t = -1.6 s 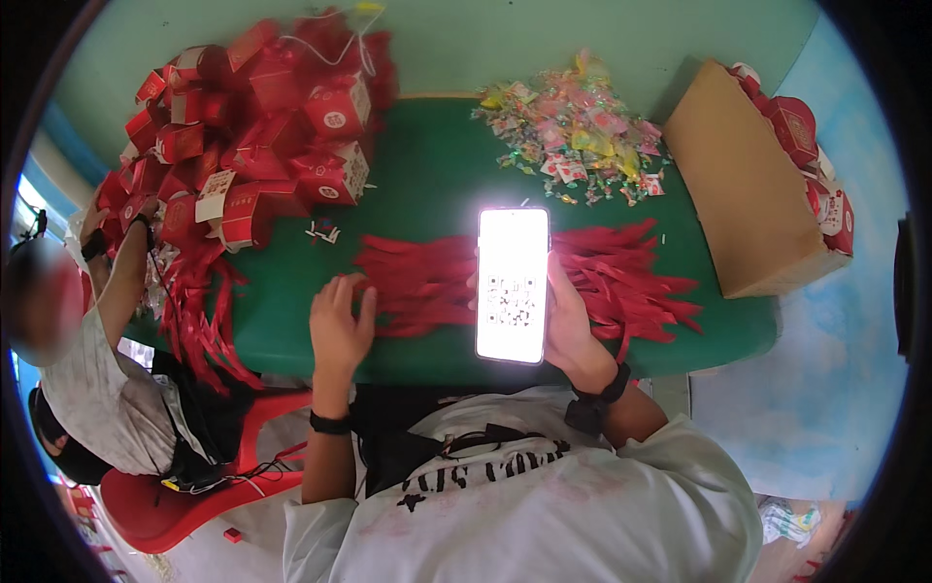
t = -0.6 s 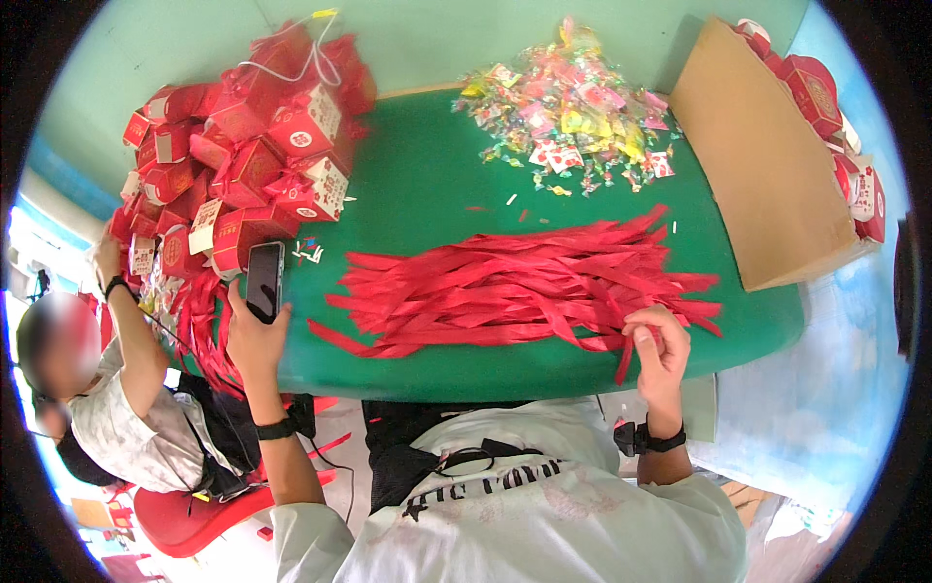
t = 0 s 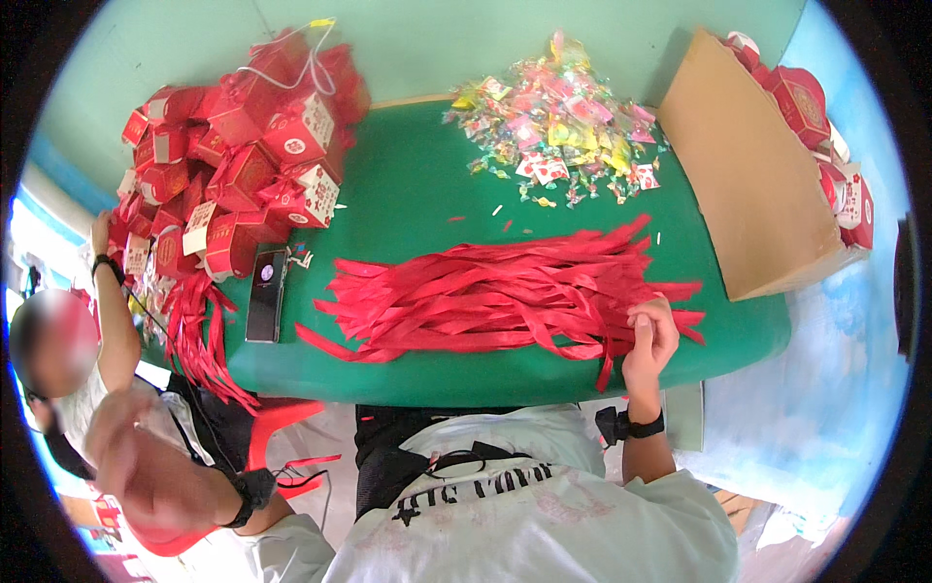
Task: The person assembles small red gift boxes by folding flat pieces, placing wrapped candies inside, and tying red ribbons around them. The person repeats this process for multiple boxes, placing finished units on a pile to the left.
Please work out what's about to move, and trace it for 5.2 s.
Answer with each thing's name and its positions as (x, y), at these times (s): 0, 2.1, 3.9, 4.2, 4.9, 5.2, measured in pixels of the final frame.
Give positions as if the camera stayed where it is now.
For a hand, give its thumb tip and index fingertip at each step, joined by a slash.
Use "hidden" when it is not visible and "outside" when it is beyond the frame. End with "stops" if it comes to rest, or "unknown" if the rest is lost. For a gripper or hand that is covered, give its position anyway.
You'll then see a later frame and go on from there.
red gift box with white interior: hidden hidden hidden hidden (811, 45) (547, 196)
left hand: (162, 498)/(115, 422) (152, 353)/(168, 242) (344, 338)/(348, 312) (367, 333)/(373, 311) (344, 352)/(345, 335) (407, 339)/(375, 255)

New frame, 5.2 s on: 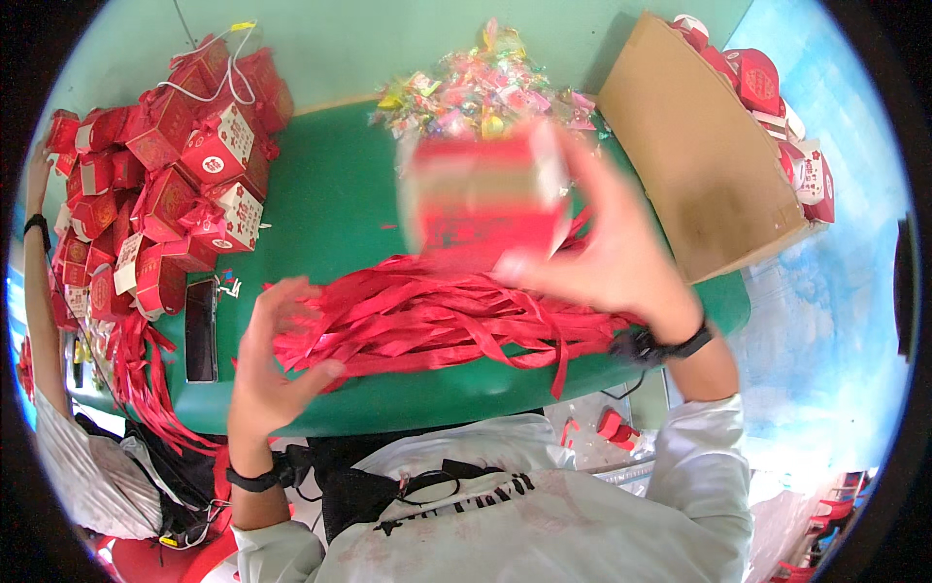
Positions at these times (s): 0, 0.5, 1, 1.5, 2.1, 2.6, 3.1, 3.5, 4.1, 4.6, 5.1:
red gift box with white interior: (485, 200) (332, 308) (306, 218) (356, 212) (356, 212) (356, 212) (356, 212) (356, 212) (374, 207) (372, 210) (385, 215)
left hand: (346, 370)/(300, 281) (358, 362)/(289, 278) (315, 247)/(266, 187) (355, 249)/(318, 175) (113, 278)/(123, 174) (121, 257)/(142, 174) (137, 244)/(163, 179) (337, 192)/(338, 175) (351, 241)/(352, 191) (349, 215)/(346, 170) (338, 204)/(365, 170)
right hand: (500, 271)/(522, 129) (504, 204)/(500, 164) (557, 180)/(570, 160) (543, 237)/(526, 205) (619, 222)/(611, 218) (636, 228)/(629, 229) (636, 226)/(628, 229) (561, 217)/(561, 206) (419, 206)/(411, 192) (425, 228)/(417, 213) (425, 196)/(437, 200)

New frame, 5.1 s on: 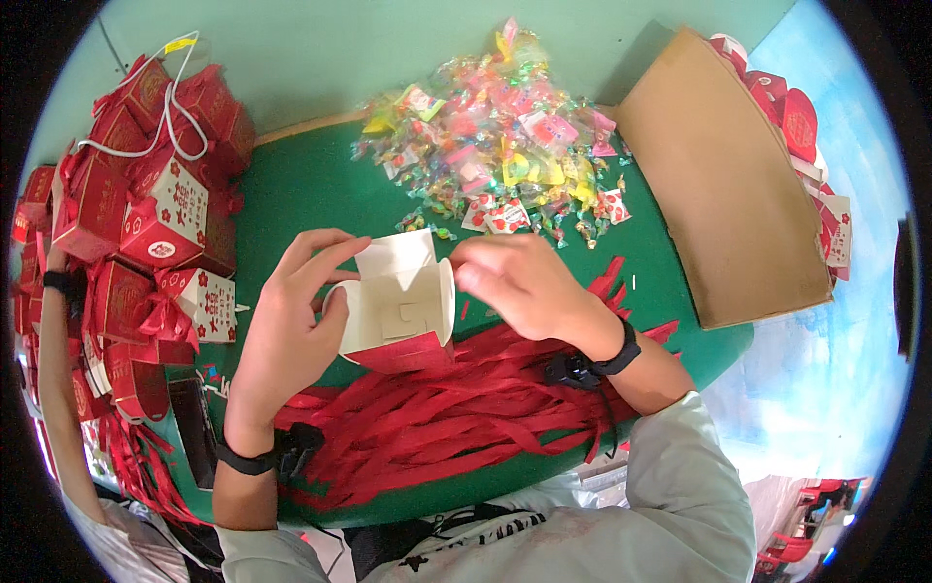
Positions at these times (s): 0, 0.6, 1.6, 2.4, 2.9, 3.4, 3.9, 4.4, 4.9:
red gift box with white interior: (396, 308) (399, 293) (385, 288) (378, 291) stops
left hand: (333, 296)/(362, 247) (355, 283)/(350, 236) (379, 337)/(354, 249) (369, 330)/(325, 219) unknown
right hand: (447, 283)/(457, 276) (453, 272)/(476, 263) (526, 207)/(535, 201) (522, 477)/(498, 446) (683, 502)/(678, 489) unknown

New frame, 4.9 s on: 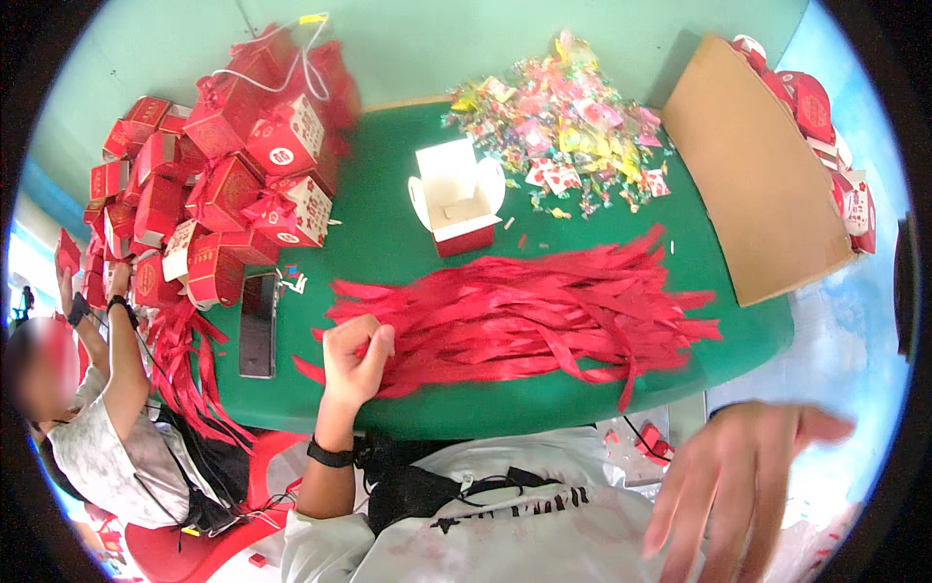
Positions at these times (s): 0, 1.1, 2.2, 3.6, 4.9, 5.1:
bundle of red ribbons: (513, 318) (513, 318) (537, 312) (528, 322) (541, 312) (541, 313)
left hand: (387, 326)/(380, 351) (386, 321)/(380, 344) (440, 369)/(425, 314) (367, 397)/(318, 337) (508, 366)/(519, 276) (492, 360)/(499, 273)
right hand: (861, 397)/(725, 571) outside/(749, 575) (635, 346)/(661, 301) (538, 400)/(535, 386) (603, 342)/(608, 268) (605, 340)/(610, 270)

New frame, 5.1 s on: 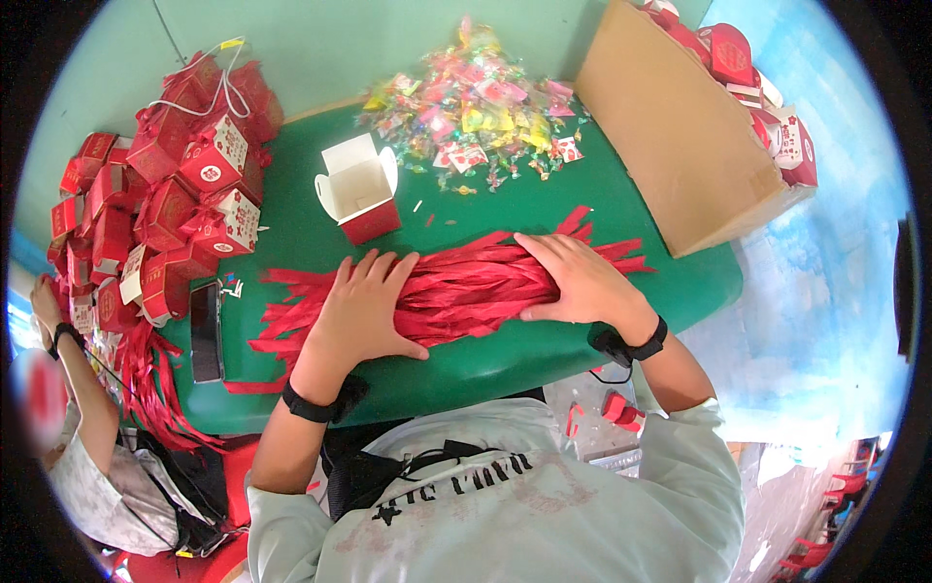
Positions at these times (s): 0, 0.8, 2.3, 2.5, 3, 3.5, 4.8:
left hand: (418, 340)/(410, 255) (343, 374)/(331, 271) (320, 348)/(297, 305) (319, 348)/(297, 306) stops
right hand: (528, 307)/(522, 238) (562, 318)/(550, 233) (587, 301)/(585, 276) (583, 309)/(584, 280) (576, 321)/(580, 297) (571, 312)/(580, 277) (572, 339)/(579, 302)

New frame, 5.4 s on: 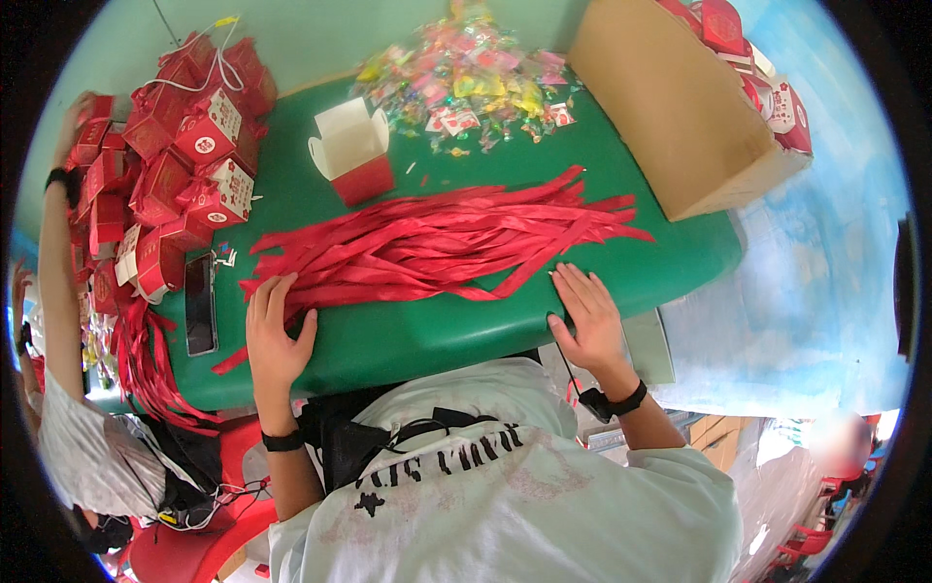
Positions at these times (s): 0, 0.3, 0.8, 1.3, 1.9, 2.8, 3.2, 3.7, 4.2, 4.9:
red gift box with white interior: (351, 154) (351, 154) (351, 154) (351, 154) (351, 154) (351, 154) (351, 154) (351, 154) (351, 154) (369, 166)
left hand: (307, 313)/(292, 273) (307, 311)/(292, 274) (306, 313)/(291, 277) (306, 312)/(293, 279) (447, 335)/(464, 278) (473, 337)/(491, 276) (475, 344)/(490, 286) (346, 310)/(343, 262) (335, 150)/(331, 112) (368, 191)/(341, 136)
right hand: (552, 320)/(555, 274) (581, 313)/(586, 273) (565, 297)/(568, 257) (595, 317)/(595, 281) (574, 299)/(576, 262) (591, 304)/(589, 276) (667, 331)/(670, 322) (566, 185)/(571, 175) (524, 148)/(528, 135) (528, 142)/(534, 129)

